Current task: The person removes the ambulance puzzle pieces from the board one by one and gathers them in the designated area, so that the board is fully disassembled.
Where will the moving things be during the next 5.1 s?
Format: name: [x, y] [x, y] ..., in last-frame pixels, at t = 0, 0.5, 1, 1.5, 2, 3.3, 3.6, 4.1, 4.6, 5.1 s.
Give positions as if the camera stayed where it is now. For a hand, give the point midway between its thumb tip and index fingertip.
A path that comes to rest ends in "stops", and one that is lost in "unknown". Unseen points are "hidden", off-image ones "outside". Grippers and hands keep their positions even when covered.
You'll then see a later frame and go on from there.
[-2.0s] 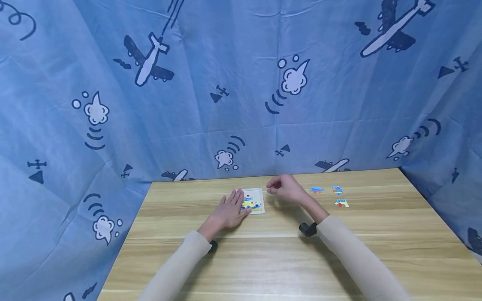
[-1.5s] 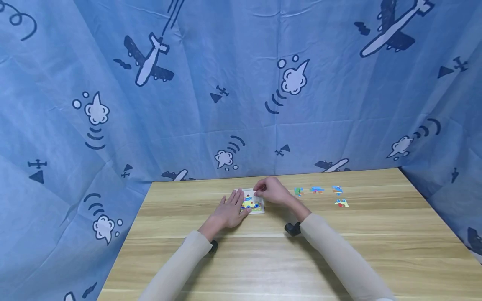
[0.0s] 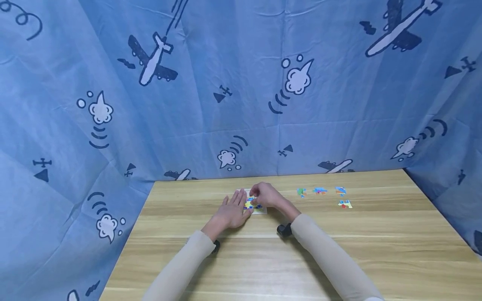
yellow and blue puzzle piece with ambulance window: [250, 201] [251, 200] [251, 199] [265, 195] [291, 191] [324, 203] stops
right hand: [260, 200] [262, 197] [262, 194] [277, 191] [302, 186] [334, 199] [334, 200] [334, 201] [332, 199] [308, 188]

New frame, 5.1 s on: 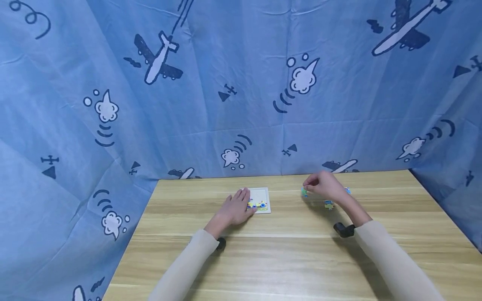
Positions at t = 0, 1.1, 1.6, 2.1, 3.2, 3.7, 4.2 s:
blue and white patterned puzzle piece: hidden [246, 199] [246, 199] [245, 200] [247, 200] [251, 191] [268, 187]
right hand: [312, 187] [259, 197] [257, 198] [256, 199] [258, 197] [263, 190] [280, 184]

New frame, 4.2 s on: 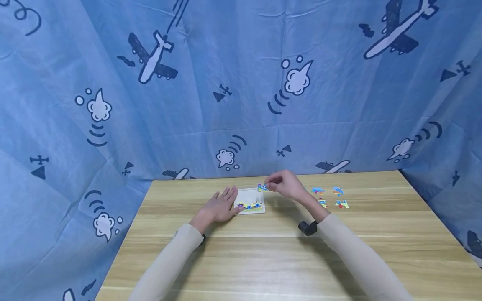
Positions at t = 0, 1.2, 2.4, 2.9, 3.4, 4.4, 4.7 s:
blue and white patterned puzzle piece: [263, 187] [302, 201] [303, 205] stops
right hand: [274, 185] [313, 198] [313, 202] [313, 203] [298, 196] [267, 204] [266, 206]

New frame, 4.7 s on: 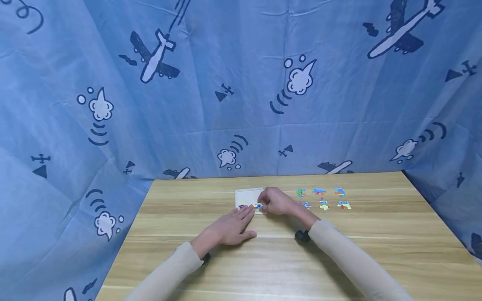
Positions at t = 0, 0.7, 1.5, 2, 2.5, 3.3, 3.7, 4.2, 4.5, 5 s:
yellow corner puzzle piece with blue wheel: [259, 207] [259, 206] [260, 205] [273, 198] [293, 197] [339, 205] [349, 213] [351, 217] stops
right hand: [268, 206] [268, 205] [270, 203] [283, 196] [304, 197] [349, 204] [360, 212] [363, 215] stops

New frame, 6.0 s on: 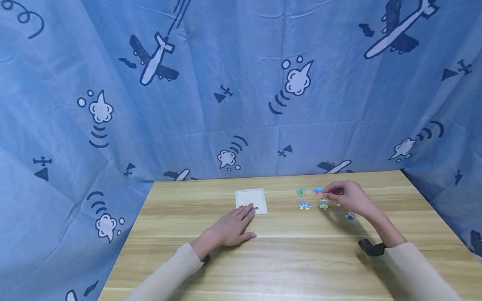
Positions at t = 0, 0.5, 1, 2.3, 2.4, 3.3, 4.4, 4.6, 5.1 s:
yellow edge puzzle piece with dark blue tabs: [254, 207] [254, 207] [254, 207] [249, 207] [249, 207] [261, 196] [291, 200] [300, 203] [319, 209]
left hand: [264, 221] [261, 219] [253, 220] unknown
right hand: [331, 195] [290, 196] [266, 203] [262, 207] [263, 207] [275, 195] [304, 200] [313, 202] [331, 209]

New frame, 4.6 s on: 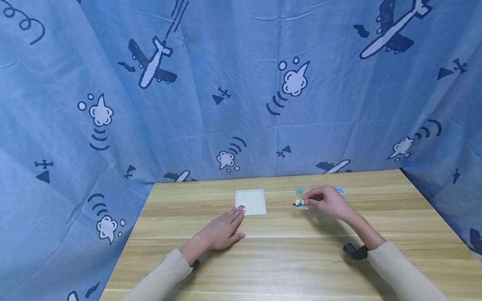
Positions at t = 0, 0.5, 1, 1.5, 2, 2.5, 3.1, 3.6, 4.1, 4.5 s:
yellow edge puzzle piece with dark blue tabs: [299, 203] [318, 209] [326, 215] stops
right hand: [312, 202] [330, 209] [339, 214] [339, 217] [338, 217] [328, 204] [279, 196] [255, 204] [250, 207] [251, 207]

